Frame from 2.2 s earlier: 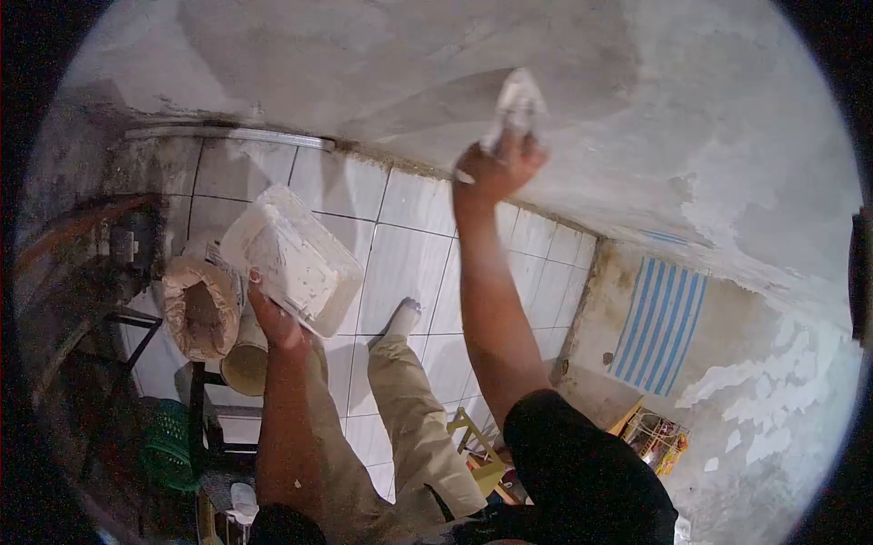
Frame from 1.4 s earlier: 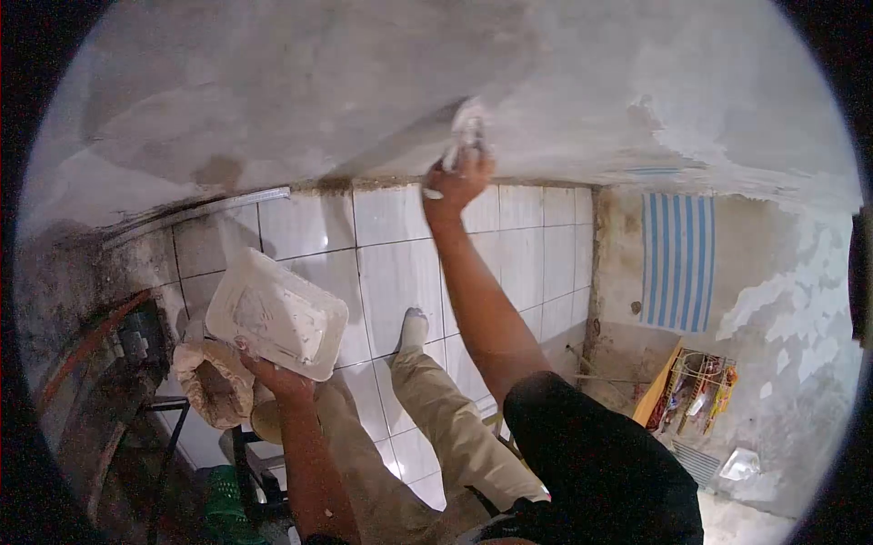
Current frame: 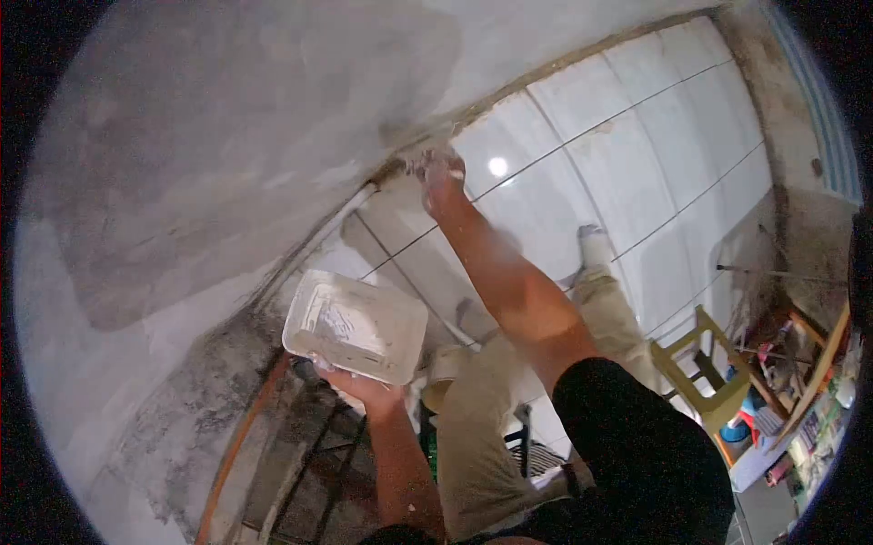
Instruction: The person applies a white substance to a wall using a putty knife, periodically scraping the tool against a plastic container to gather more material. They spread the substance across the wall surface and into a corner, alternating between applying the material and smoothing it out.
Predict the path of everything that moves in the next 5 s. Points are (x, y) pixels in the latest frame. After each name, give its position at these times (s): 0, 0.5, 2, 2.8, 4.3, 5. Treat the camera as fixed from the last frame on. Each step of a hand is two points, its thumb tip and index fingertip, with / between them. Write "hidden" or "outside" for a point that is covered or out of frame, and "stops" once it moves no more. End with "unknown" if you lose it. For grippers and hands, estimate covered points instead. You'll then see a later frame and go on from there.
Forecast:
white rectangular plastic container: (355, 327) (329, 325) (340, 306) (309, 325) (303, 332) (306, 311)
plaster-covered putty knife: (427, 159) (367, 200) (434, 148) (357, 177) (339, 238) (335, 206)
left hand: (313, 357)/(330, 317) (289, 355)/(300, 312) (296, 301)/(326, 279) (279, 302)/(311, 293) (267, 313)/(299, 307) (276, 292)/(304, 288)
right hand: (432, 152)/(430, 147) (372, 218)/(374, 197) (432, 161)/(431, 157) (336, 210)/(341, 197) (334, 258)/(337, 236) (346, 230)/(358, 213)

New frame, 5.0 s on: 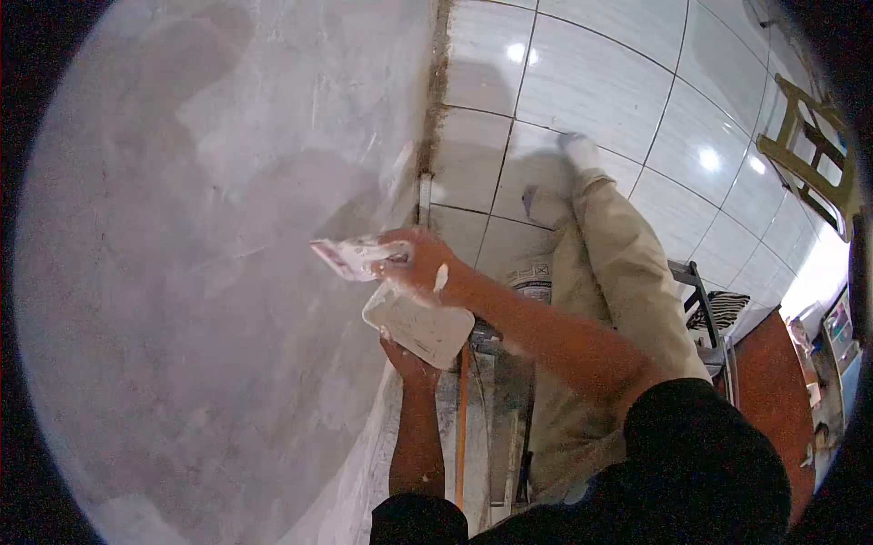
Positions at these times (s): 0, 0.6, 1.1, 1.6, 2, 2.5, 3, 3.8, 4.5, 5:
white rectangular plastic container: (417, 326) (433, 316) (431, 305) (429, 291) (427, 304) (415, 296) (440, 317) (423, 294) (419, 272) (432, 275)
plaster-covered putty knife: (355, 258) (393, 238) (402, 190) (418, 169) (402, 203) (418, 171) (385, 215) (367, 173) (398, 136) (384, 197)
left hand: (382, 331)/(405, 307) (399, 315)/(420, 300) (397, 301)/(422, 289) (395, 290)/(420, 277) (395, 305)/(415, 289) (382, 300)/(404, 282) (407, 317)/(428, 301) (388, 286)/(413, 270) (386, 267)/(409, 256) (393, 265)/(417, 254)
right hand: (376, 270)/(380, 241) (406, 245)/(406, 233) (400, 196)/(403, 199) (426, 178)/(421, 173) (409, 213)/(402, 203) (415, 175)/(408, 165) (399, 225)/(394, 214) (376, 194)/(373, 172) (397, 146)/(401, 134) (398, 212)/(387, 205)

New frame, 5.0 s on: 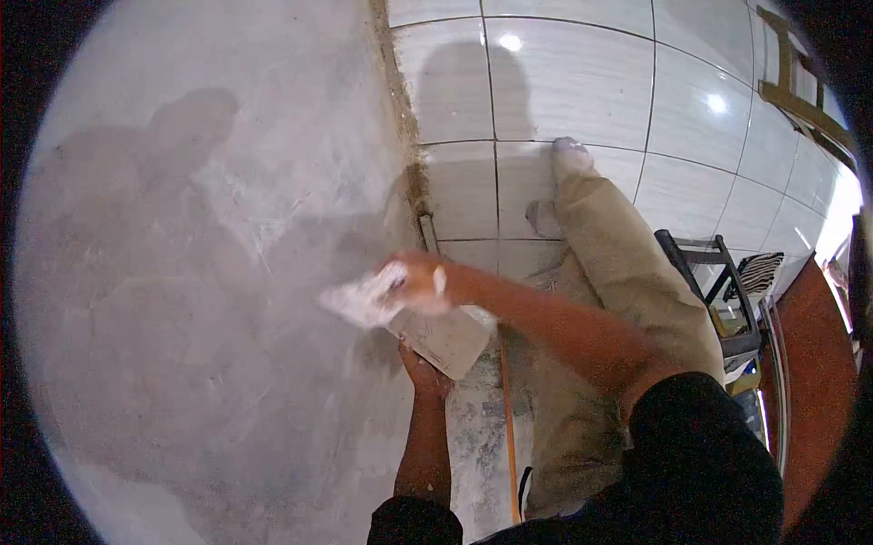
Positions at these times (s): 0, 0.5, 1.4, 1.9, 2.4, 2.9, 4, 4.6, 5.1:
white rectangular plastic container: (442, 337) (433, 331) (425, 306) (420, 274) (436, 314) (434, 331) (442, 345) (425, 302) (443, 290)
plaster-covered putty knife: (364, 298) (320, 217) (329, 165) (353, 134) (290, 205) (292, 190) (296, 233) (403, 150) (354, 173)
left hand: (401, 337)/(425, 318) (399, 332)/(421, 312) (389, 307)/(418, 290) (379, 272)/(411, 251) (425, 301)/(425, 287) (396, 330)/(425, 309) (392, 328)/(416, 304) (385, 306)/(412, 286) (404, 282)/(431, 267)
right hand: (379, 312)/(371, 302) (342, 239)/(343, 219) (331, 178)/(337, 167) (355, 150)/(349, 133) (304, 230)/(288, 200) (303, 217)/(304, 198) (306, 257)/(300, 229) (399, 159)/(402, 153) (364, 193)/(343, 169)

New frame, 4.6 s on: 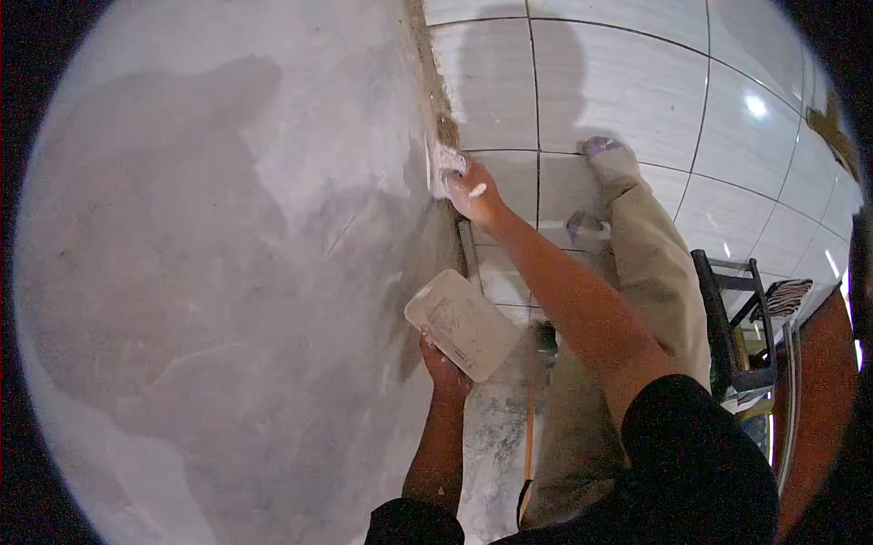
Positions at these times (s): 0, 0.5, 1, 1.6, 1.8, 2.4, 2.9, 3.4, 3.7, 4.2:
white rectangular plastic container: (461, 324) (479, 314) (463, 314) (482, 307) (475, 316) (457, 289) (469, 300) (467, 314) (470, 307) (464, 307)
plaster-covered putty knife: (445, 168) (396, 216) (436, 182) (408, 118) (382, 194) (414, 145) (389, 199) (378, 214) (410, 125) (380, 213)
left hand: (422, 328)/(449, 307) (442, 306)/(469, 290) (426, 313)/(452, 297) (447, 310)/(473, 295) (438, 309)/(461, 293) (422, 289)/(448, 270) (435, 296)/(459, 281) (427, 314)/(449, 299) (435, 305)/(460, 289) (430, 304)/(455, 288)
right hand: (441, 178)/(443, 171) (407, 240)/(384, 211) (436, 176)/(431, 174) (408, 140)/(403, 134) (398, 212)/(392, 194) (416, 150)/(417, 150) (406, 211)/(399, 198) (393, 214)/(381, 199) (423, 145)/(414, 126) (407, 220)/(382, 203)

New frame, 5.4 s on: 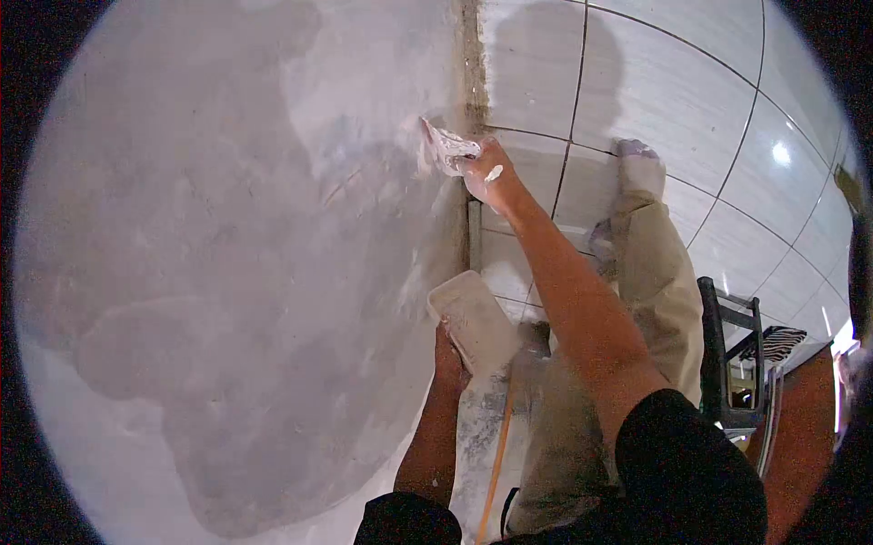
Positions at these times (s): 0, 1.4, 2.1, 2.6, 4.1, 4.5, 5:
white rectangular plastic container: (475, 324) (465, 311) (470, 304) (493, 293) (466, 313) (473, 322) (478, 325)
plaster-covered putty knife: (446, 147) (458, 172) (478, 160) (489, 162) (484, 110) (450, 132) (486, 162)
left hand: (442, 318)/(469, 307) (437, 300)/(459, 294) (442, 290)/(464, 286) (471, 279)/(477, 276) (437, 307)/(462, 294) (439, 317)/(463, 304) (448, 321)/(470, 309)
right hand: (462, 165)/(454, 159) (453, 175)/(453, 169) (469, 169)/(468, 159) (487, 174)/(482, 166) (484, 124)/(484, 111) (453, 151)/(447, 133) (480, 180)/(478, 165)

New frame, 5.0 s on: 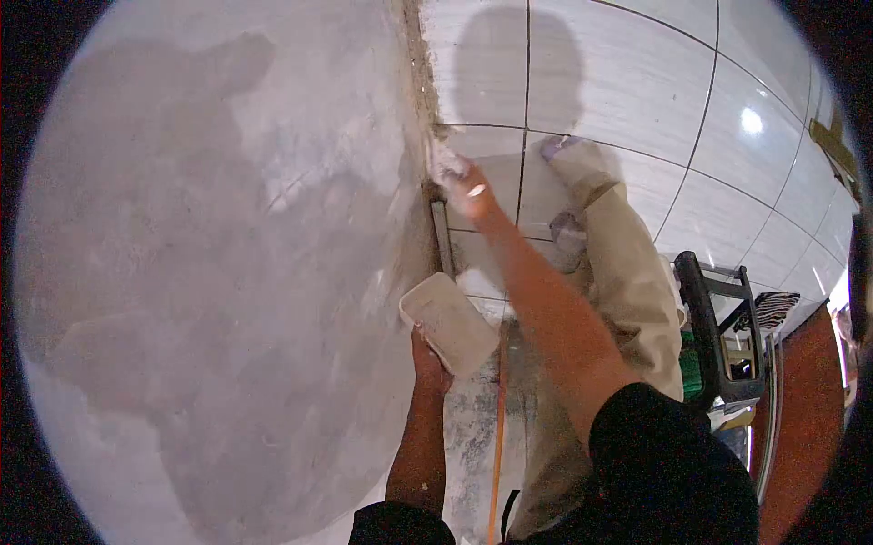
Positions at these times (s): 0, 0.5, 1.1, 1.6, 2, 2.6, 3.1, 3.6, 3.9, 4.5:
white rectangular plastic container: (449, 326) (444, 323) (443, 315) (452, 304) (454, 310) (408, 446) outside hidden hidden hidden
plaster-covered putty knife: (442, 159) (446, 184) (438, 162) (428, 206) (426, 175) (376, 405) hidden hidden hidden hidden
left hand: (417, 324)/(440, 310) (414, 318)/(438, 307) (414, 310)/(438, 301) (422, 303)/(441, 291) (426, 308)/(446, 295) (355, 452)/(385, 412) outside unknown
right hand: (438, 178)/(435, 164) (436, 197)/(429, 179) (444, 169)/(440, 161) (437, 215)/(432, 198) (422, 178)/(417, 173) (414, 447)/(373, 374) unknown

